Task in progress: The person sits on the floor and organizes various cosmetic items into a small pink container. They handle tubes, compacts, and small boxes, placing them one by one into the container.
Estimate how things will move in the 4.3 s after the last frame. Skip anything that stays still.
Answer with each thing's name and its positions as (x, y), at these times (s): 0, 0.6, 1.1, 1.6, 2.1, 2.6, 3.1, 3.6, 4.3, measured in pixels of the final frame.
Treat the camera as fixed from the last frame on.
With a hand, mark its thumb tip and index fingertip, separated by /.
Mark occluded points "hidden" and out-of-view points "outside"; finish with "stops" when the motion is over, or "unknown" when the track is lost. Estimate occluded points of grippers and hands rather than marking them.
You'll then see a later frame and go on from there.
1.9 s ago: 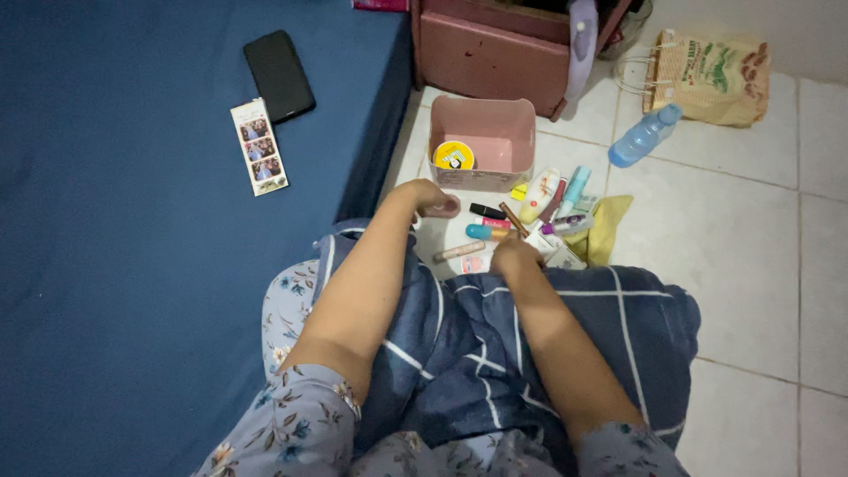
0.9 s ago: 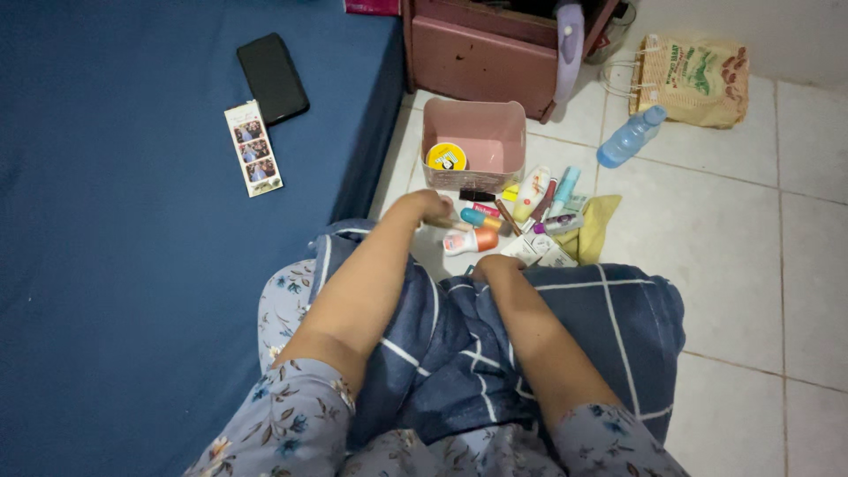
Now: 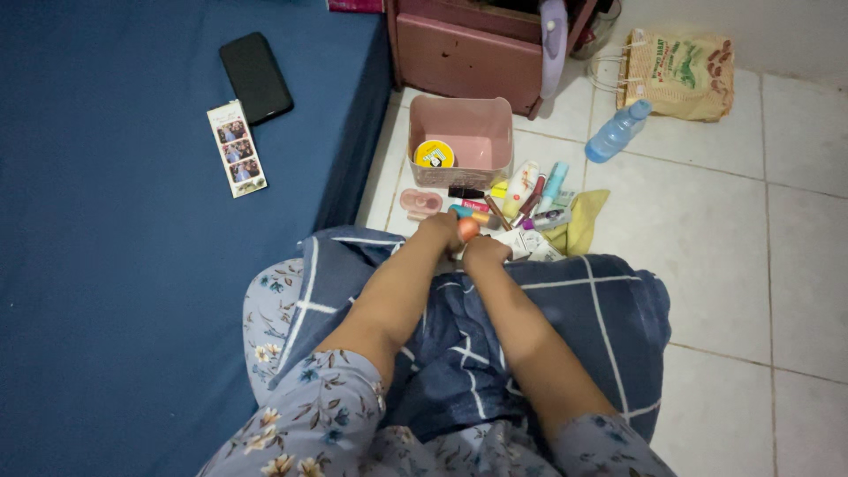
white roll-on with orange cap: (465, 232) (449, 204) (448, 202) (450, 180) (461, 187) (483, 161) (462, 140) (421, 140) (412, 136)
small blue packet: hidden hidden (451, 265) (456, 241) stops
left hand: (462, 242)/(456, 226) (455, 230)/(437, 203) (454, 230)/(439, 200) (449, 202)/(449, 180) (461, 214)/(441, 175) (430, 207)/(420, 173) (427, 204)/(413, 172) (406, 150)/(380, 137) (410, 165)/(395, 151)
right hand: (465, 257)/(476, 249) (447, 275)/(446, 272) (463, 270)/(461, 255) (476, 212)/(479, 210) (457, 196)/(468, 170) (507, 160)/(511, 158) (468, 147)/(479, 120) (426, 156)/(423, 127) (479, 149)/(475, 125)

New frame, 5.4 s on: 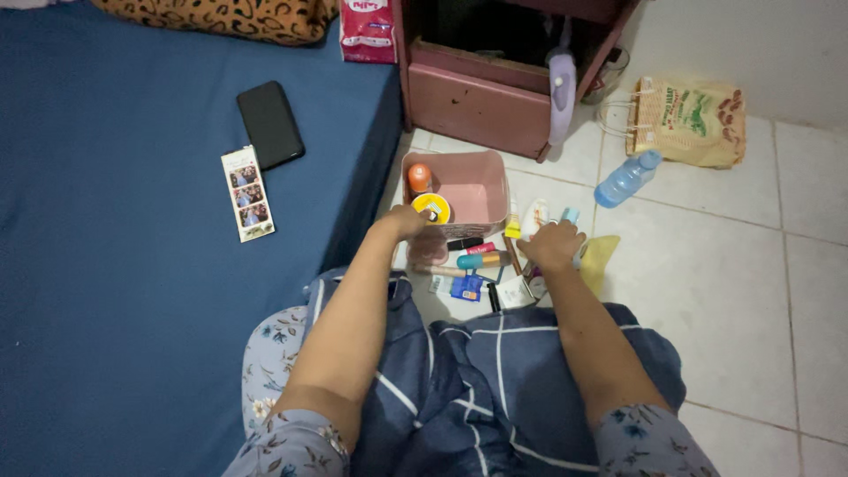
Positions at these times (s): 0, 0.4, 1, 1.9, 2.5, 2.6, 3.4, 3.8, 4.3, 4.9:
white bottle with pale yellow cap: (535, 219) (542, 214) (557, 207) (500, 184) (503, 197) (501, 201) (502, 209) (502, 209) (502, 209) (508, 203)
light blue spray bottle with white top: (568, 219) (568, 219) (568, 219) (568, 219) (568, 219) (568, 219) (568, 219) (559, 220) (585, 175) (540, 176)
left hand: (429, 213)/(414, 218) (428, 215)/(414, 203) (421, 212)/(417, 203) (414, 211)/(416, 202) (416, 210)/(417, 202) (416, 212)/(420, 201) (420, 212)/(423, 204) (420, 213)/(422, 200) (442, 198)/(436, 174) (509, 208)/(506, 204)
right hand: (517, 243)/(551, 233) (523, 241)/(544, 241) (558, 206)/(567, 221) (509, 192)/(512, 178) (495, 209)/(503, 191) (495, 212)/(500, 194) (560, 219)/(575, 216) (552, 242)/(567, 239) (602, 171)/(602, 182) (545, 174)/(555, 162)

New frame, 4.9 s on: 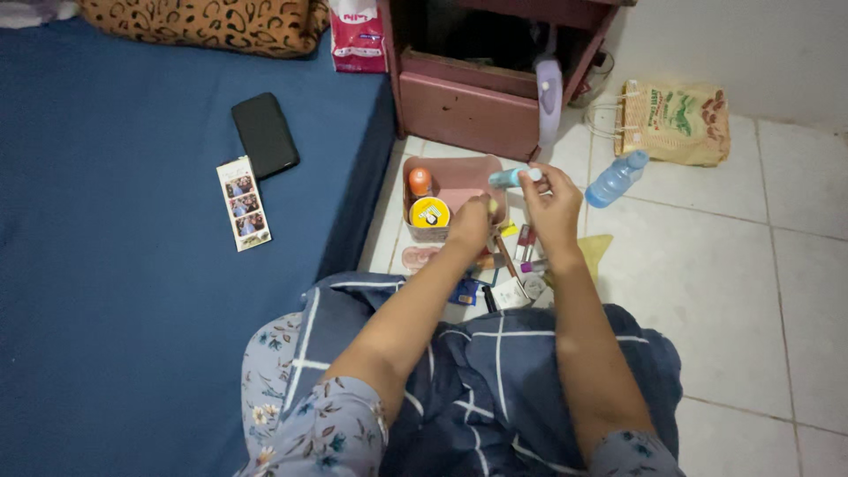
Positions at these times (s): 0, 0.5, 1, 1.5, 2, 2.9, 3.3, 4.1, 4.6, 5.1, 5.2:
white bottle with pale yellow cap: (492, 207) (464, 207) (454, 213) (460, 209) (456, 213) (458, 212) (458, 212) (458, 212) hidden hidden hidden
light blue spray bottle with white top: (513, 178) (487, 201) (484, 212) (484, 210) (488, 216) stops
white square compact: (510, 294) (510, 294) (510, 294) (510, 294) (510, 294) hidden hidden (501, 231) (482, 215) (450, 207) (442, 204)
left hand: (491, 212)/(489, 208) (461, 212)/(469, 195) (445, 216)/(458, 203) (460, 217)/(464, 204) (457, 225)/(460, 206) (453, 258)/(446, 243) (454, 262)/(444, 249) (480, 217)/(489, 235) (468, 195)/(479, 194) (455, 200)/(449, 186) (447, 200)/(445, 186)
right hand: (522, 177)/(531, 165) (484, 200)/(491, 187) (476, 224)/(482, 212) (475, 224)/(483, 209) (551, 211)/(570, 191) (504, 297)/(523, 271) (502, 304)/(508, 259) (516, 233)/(507, 220) (485, 240)/(494, 203) (534, 257)/(541, 255) (533, 286)/(547, 283)

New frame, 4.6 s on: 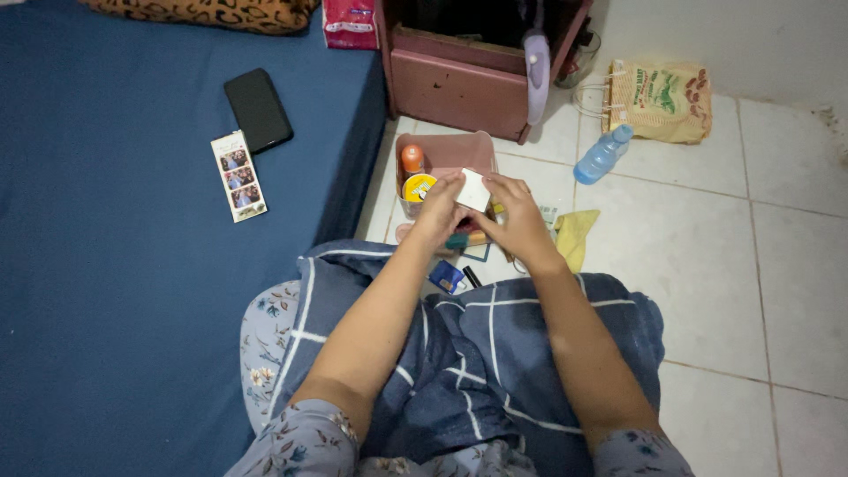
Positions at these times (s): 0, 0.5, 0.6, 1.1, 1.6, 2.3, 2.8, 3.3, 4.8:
white square compact: (473, 191) (441, 183) (433, 180) (439, 180) (438, 182) (448, 199) (458, 191) hidden hidden
white square compact: hidden hidden hidden hidden (539, 207) (529, 189) (488, 178) (472, 210) (459, 215)
left hand: (459, 173)/(471, 172) (447, 177)/(440, 164) (438, 177)/(436, 163) (442, 178)/(434, 161) (440, 180)/(432, 163) (454, 182)/(455, 181) (460, 166)/(483, 167) (458, 184)/(477, 195) (453, 187)/(464, 193)
right hand: (475, 216)/(485, 179) (524, 236)/(531, 234) (524, 266)/(537, 263) (521, 279)/(529, 264) (524, 236)/(522, 230) (509, 198)/(538, 169) (472, 199)/(499, 183) (469, 233)/(473, 199) (468, 232)/(462, 202)

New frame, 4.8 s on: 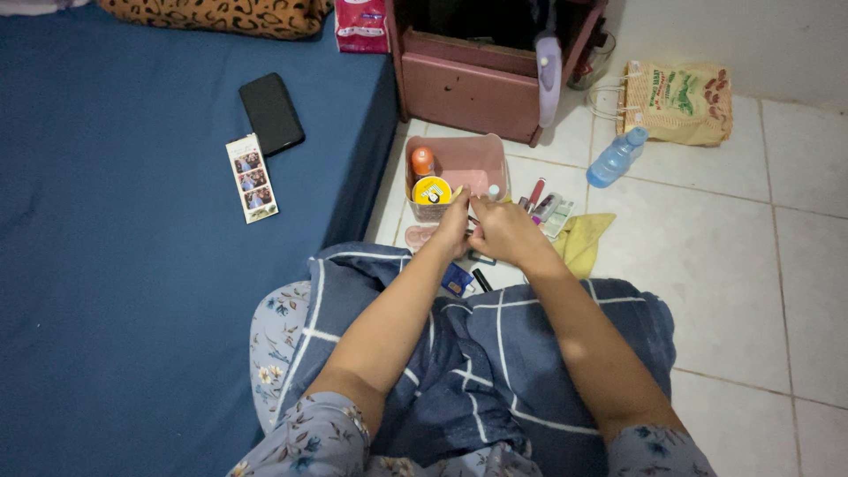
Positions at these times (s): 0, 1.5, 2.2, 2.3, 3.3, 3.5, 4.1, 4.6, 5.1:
white square compact: hidden (465, 214) (461, 204) (465, 207) (449, 193) (410, 177) (411, 185) (411, 179) (410, 177)
white square compact: (472, 216) (476, 198) (510, 188) (525, 180) (527, 174) (503, 144) (477, 169) (465, 181) (463, 174)
left hand: (466, 188)/(476, 194) (458, 176)/(485, 185) (476, 202)/(470, 196) (479, 211)/(470, 198) (462, 197)/(449, 186) (410, 162)/(408, 165) (407, 179)/(408, 177) (407, 171)/(410, 169) (406, 169)/(409, 167)
right hand: (480, 232)/(475, 202) (483, 224)/(477, 207) (500, 205)/(516, 171) (513, 194)/(536, 164) (517, 190)/(541, 159) (500, 171)/(515, 128) (477, 181)/(476, 177) stops

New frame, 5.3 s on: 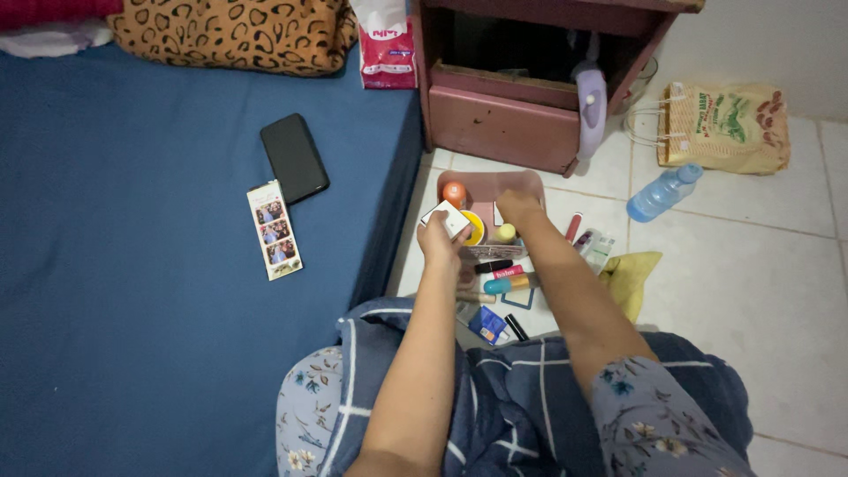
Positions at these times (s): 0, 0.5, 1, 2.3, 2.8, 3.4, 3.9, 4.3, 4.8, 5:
pink plastic container: (489, 213) (489, 213) (489, 213) (489, 213) (475, 234) (476, 232) stops
white square compact: (445, 219) (480, 213) (525, 196) (497, 209) (491, 225) stops
white square compact: (500, 215) (501, 222) (503, 233) (503, 233) hidden hidden hidden hidden hidden hidden
left hand: (442, 212)/(443, 209) (475, 210)/(471, 205) (493, 239)/(484, 221) (481, 216)/(480, 215) (480, 224)/(471, 223) (481, 222)/(478, 223) (484, 214)/(486, 220) (490, 211)/(503, 212) (482, 209)/(484, 216) (484, 210)/(490, 217)
right hand: (510, 215)/(508, 211) (514, 198)/(506, 192) (540, 199)/(541, 183) (533, 204)/(535, 195) (536, 223)/(537, 239) (526, 231)/(527, 240) stops

